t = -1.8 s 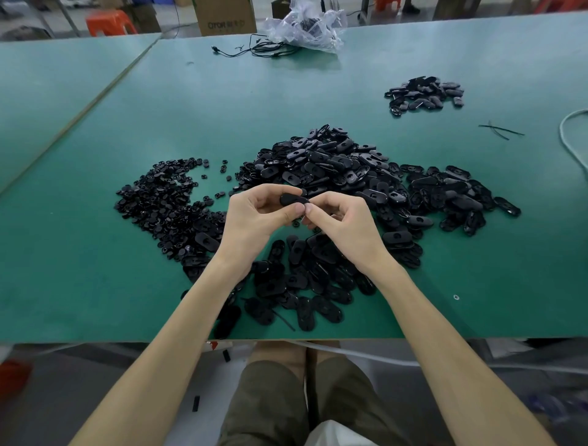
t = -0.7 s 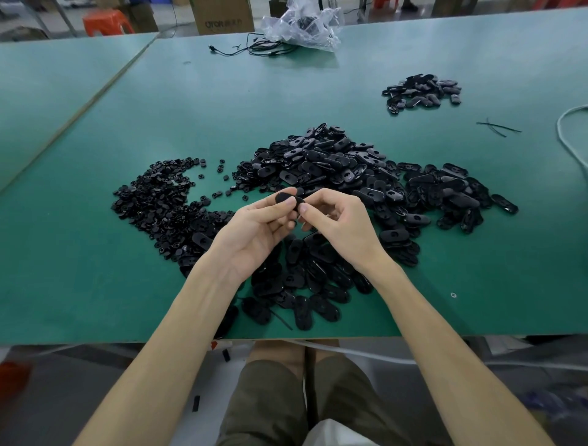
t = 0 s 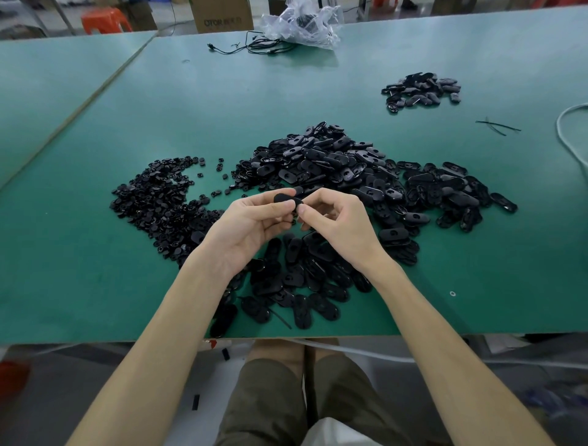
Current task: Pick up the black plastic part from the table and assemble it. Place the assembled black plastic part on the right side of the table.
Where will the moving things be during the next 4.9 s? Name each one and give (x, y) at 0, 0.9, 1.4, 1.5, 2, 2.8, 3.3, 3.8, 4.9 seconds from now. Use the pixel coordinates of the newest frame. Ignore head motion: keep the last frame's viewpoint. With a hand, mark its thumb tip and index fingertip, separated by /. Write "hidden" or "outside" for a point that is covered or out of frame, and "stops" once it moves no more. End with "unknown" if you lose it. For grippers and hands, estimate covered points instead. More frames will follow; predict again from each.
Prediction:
black oval plastic shell: (288, 200) (288, 199) (294, 203) (297, 205) (300, 211) (300, 215) (303, 214) (303, 213) (388, 159)
left hand: (294, 208)/(298, 195) (289, 204)/(293, 192) (293, 209)/(292, 204) (294, 211)/(293, 207) (294, 215)/(296, 213) (291, 219)/(297, 224) (297, 217)/(300, 218) (296, 217)/(300, 217) (374, 162)/(373, 158)
right hand: (301, 209)/(300, 214) (299, 208)/(299, 214) (305, 206)/(301, 213) (306, 204)/(302, 214) (306, 200)/(305, 215) (303, 205)/(307, 222) (309, 201)/(314, 221) (308, 202)/(313, 220) (312, 214)/(312, 215)

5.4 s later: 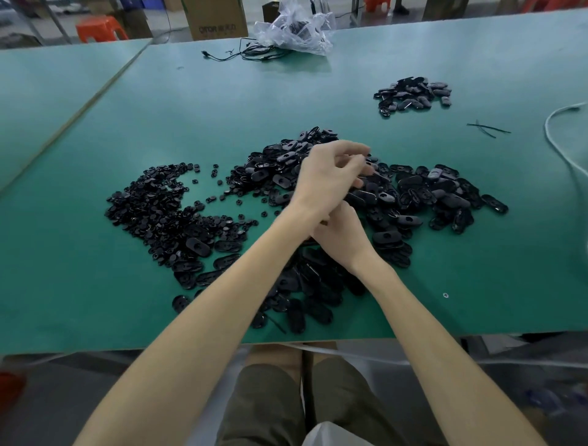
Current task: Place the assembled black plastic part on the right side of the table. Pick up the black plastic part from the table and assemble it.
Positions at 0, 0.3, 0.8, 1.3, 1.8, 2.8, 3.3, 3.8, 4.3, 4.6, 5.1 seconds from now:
left hand: (356, 158)/(365, 149) (260, 185)/(270, 179) (251, 205)/(254, 197) (264, 211)/(260, 203) (264, 209)/(257, 219) (255, 210)/(246, 210) (254, 209)/(248, 209) (250, 209)/(249, 206) (253, 211)/(254, 204) (257, 214)/(246, 211) (245, 210)/(255, 201)
right hand: (311, 224)/(305, 225) (299, 215)/(296, 206) (277, 222)/(282, 186) (299, 218)/(293, 206) (300, 211)/(302, 205) (306, 209)/(301, 202) stops

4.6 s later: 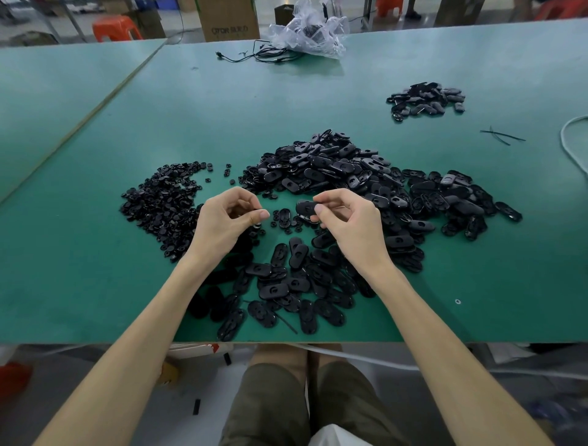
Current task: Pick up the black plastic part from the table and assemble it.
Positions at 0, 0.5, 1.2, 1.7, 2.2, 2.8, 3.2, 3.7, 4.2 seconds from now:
black oval plastic shell: (309, 209) (308, 208) (307, 208) (310, 206) (310, 207) (308, 205) (307, 198) (310, 195) (311, 207)
left hand: (269, 213)/(259, 210) (258, 209)/(268, 201) (293, 211)/(296, 208) (306, 211)/(305, 206) (305, 211)/(302, 201) (303, 203)/(297, 196) (305, 199)/(302, 187) (307, 202)/(309, 189) (302, 209)/(311, 200)

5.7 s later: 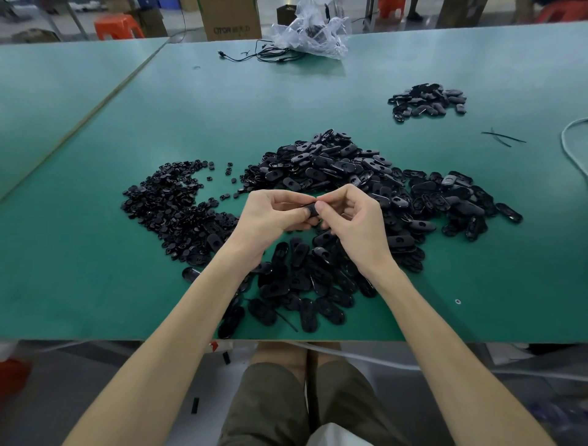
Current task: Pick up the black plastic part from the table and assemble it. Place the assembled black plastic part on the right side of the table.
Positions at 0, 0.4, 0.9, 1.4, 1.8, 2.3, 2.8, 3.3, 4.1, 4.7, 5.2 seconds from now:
black oval plastic shell: hidden hidden hidden hidden hidden (315, 218) (322, 215) (327, 205) (328, 206) (319, 207) (315, 199)
left hand: (306, 215)/(311, 205) (304, 212)/(308, 202) (424, 188)/(425, 166) (301, 175)/(320, 164) (256, 207)/(265, 195) (277, 214)/(285, 209) (286, 214)/(277, 216) (315, 199)/(308, 206) (297, 192)/(297, 204) (307, 201)/(311, 206) (300, 195)/(305, 200)
right hand: (317, 206)/(320, 206) (318, 205)/(319, 201) (329, 220)/(323, 206) (312, 220)/(310, 208) (300, 223)/(300, 196) (309, 224)/(304, 212) (316, 216)/(310, 211) (318, 205)/(319, 197) (316, 206)/(320, 193) (322, 203)/(323, 201) (320, 205)/(319, 193)

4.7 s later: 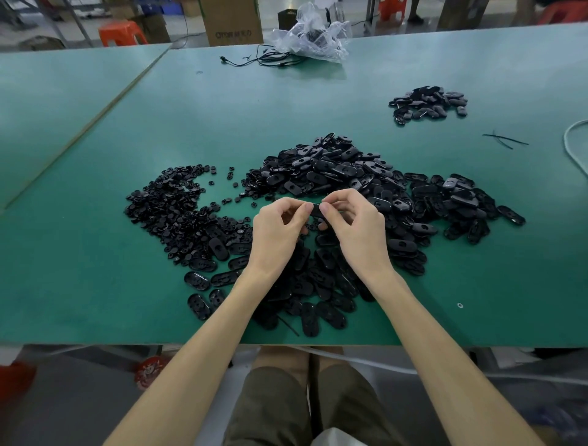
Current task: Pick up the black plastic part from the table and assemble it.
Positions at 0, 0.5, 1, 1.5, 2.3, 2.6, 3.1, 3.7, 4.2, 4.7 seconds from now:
black oval plastic shell: (320, 211) (316, 203) (317, 200) (317, 196) (317, 194) (315, 197) (313, 204) stops
left hand: (308, 204)/(312, 209) (301, 199)/(305, 204) (304, 205)/(299, 198) (311, 208)/(304, 200) (310, 208)/(304, 199) (308, 207)/(308, 199) (307, 208)/(308, 202) (306, 212)/(311, 202) (304, 211)/(305, 199) (312, 216)/(308, 204)

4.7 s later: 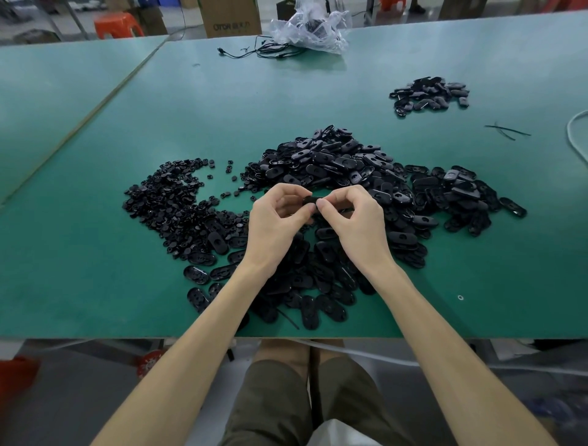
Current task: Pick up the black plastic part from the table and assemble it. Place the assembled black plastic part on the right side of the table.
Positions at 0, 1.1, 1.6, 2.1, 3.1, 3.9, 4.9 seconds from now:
black oval plastic shell: (312, 202) (312, 205) (314, 206) (308, 208) (314, 206) (327, 174) hidden
left hand: (313, 209)/(308, 198) (313, 209)/(307, 201) (315, 214)/(314, 207) (306, 219)/(304, 209) (311, 213)/(311, 207) (334, 177)/(339, 169) (292, 170)/(311, 159)
right hand: (321, 201)/(323, 205) (322, 204)/(323, 197) (321, 206)/(323, 200) (320, 207)/(318, 202) (323, 205)/(322, 201) (325, 203)/(323, 203) (309, 220)/(310, 208)

